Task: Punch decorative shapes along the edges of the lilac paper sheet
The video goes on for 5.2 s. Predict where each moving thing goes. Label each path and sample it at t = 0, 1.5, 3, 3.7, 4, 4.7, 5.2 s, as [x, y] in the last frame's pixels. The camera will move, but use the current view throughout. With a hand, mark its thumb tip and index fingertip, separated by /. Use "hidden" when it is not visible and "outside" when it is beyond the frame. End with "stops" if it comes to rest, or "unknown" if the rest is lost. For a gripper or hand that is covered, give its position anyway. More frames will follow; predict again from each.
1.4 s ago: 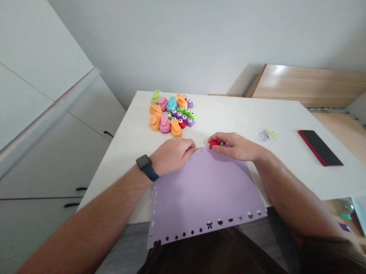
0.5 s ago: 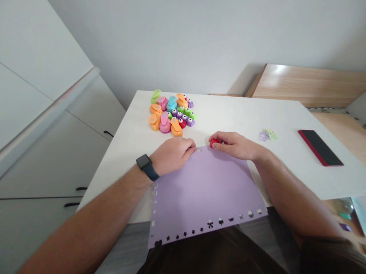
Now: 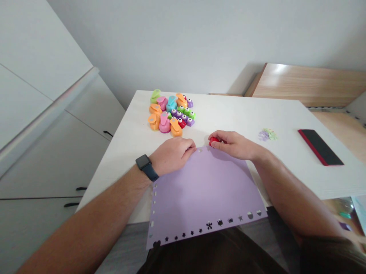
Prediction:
small red craft punch: [214, 141] [241, 131] [229, 143] [226, 143] [224, 144] [223, 144] [220, 147]
left hand: [195, 149]/[194, 151] [195, 146]/[195, 149] [196, 147]/[195, 150] [199, 150]/[201, 146] [206, 155]/[206, 156] [204, 154]/[205, 156] [207, 155]/[207, 158]
right hand: [213, 144]/[210, 143] [233, 136]/[224, 133] [218, 155]/[215, 153] [215, 152]/[215, 152] [213, 153]/[211, 152] [213, 150]/[213, 151] [211, 154]/[209, 154]

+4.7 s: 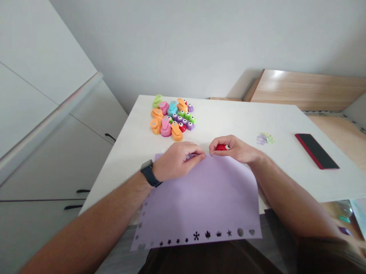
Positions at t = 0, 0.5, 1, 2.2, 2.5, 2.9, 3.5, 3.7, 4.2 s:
lilac paper sheet: [200, 197] [197, 198] [197, 198] [192, 198] stops
small red craft punch: [222, 148] [219, 150] [219, 148] [273, 136] [274, 131] [232, 131] [215, 141] [217, 141] [210, 150]
left hand: [204, 157]/[204, 159] [206, 159]/[206, 161] [205, 157]/[205, 158] [204, 157]/[204, 158] [203, 157]/[203, 158] [202, 155]/[203, 154] [199, 153]/[201, 152] stops
right hand: [212, 154]/[212, 154] [211, 158]/[209, 157] [210, 154]/[211, 156] [264, 139]/[266, 141] [264, 131]/[265, 135] [229, 132]/[222, 131] [215, 149]/[209, 137] [218, 148]/[212, 133] [210, 157]/[205, 146]

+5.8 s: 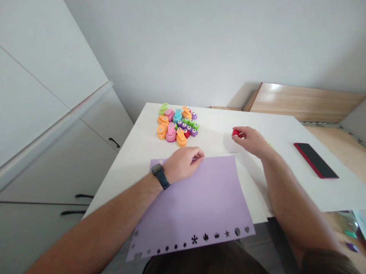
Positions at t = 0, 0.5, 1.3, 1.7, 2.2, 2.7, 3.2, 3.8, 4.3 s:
small red craft punch: [236, 133] [250, 126] stops
small red craft punch: [190, 111] [190, 111] [190, 111] [190, 111] [193, 113] [196, 119] [204, 117] [221, 142] [218, 150]
right hand: [234, 137]/[232, 132] [251, 126]/[250, 125] [206, 122]/[207, 118] [195, 115]/[195, 108] [193, 119]/[191, 112] [196, 122]/[195, 119] [204, 120]/[206, 115] [222, 150]/[220, 139] [218, 156]/[213, 147]

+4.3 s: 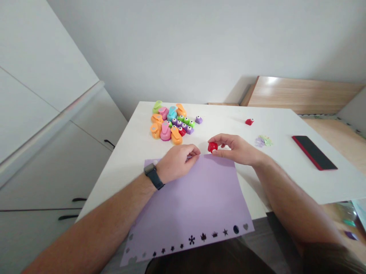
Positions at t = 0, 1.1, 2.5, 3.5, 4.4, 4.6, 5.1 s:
small red craft punch: [213, 147] [209, 150] [208, 155] stops
right hand: [214, 153]/[209, 144] [211, 157]/[206, 150] [209, 162]/[205, 156] [209, 163]/[205, 159] stops

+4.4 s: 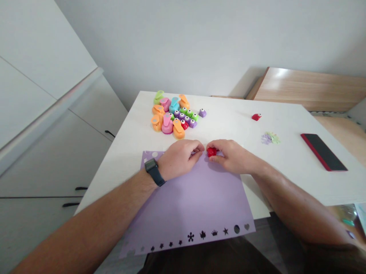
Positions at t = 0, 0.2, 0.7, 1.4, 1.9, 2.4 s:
left hand: [201, 153]/[203, 153] [201, 153]/[203, 153] [201, 154]/[203, 154] [214, 160]/[207, 153] [214, 161]/[208, 157] [217, 170]/[203, 173]

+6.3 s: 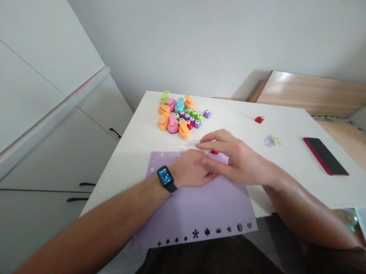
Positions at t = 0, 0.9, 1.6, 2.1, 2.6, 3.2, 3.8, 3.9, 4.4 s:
left hand: [217, 171]/[209, 169] [203, 154]/[200, 154] [203, 153]/[201, 153] stops
right hand: [205, 163]/[195, 149] [219, 152]/[213, 149] [217, 152]/[213, 149] [216, 160]/[213, 152] [215, 161]/[214, 156] stops

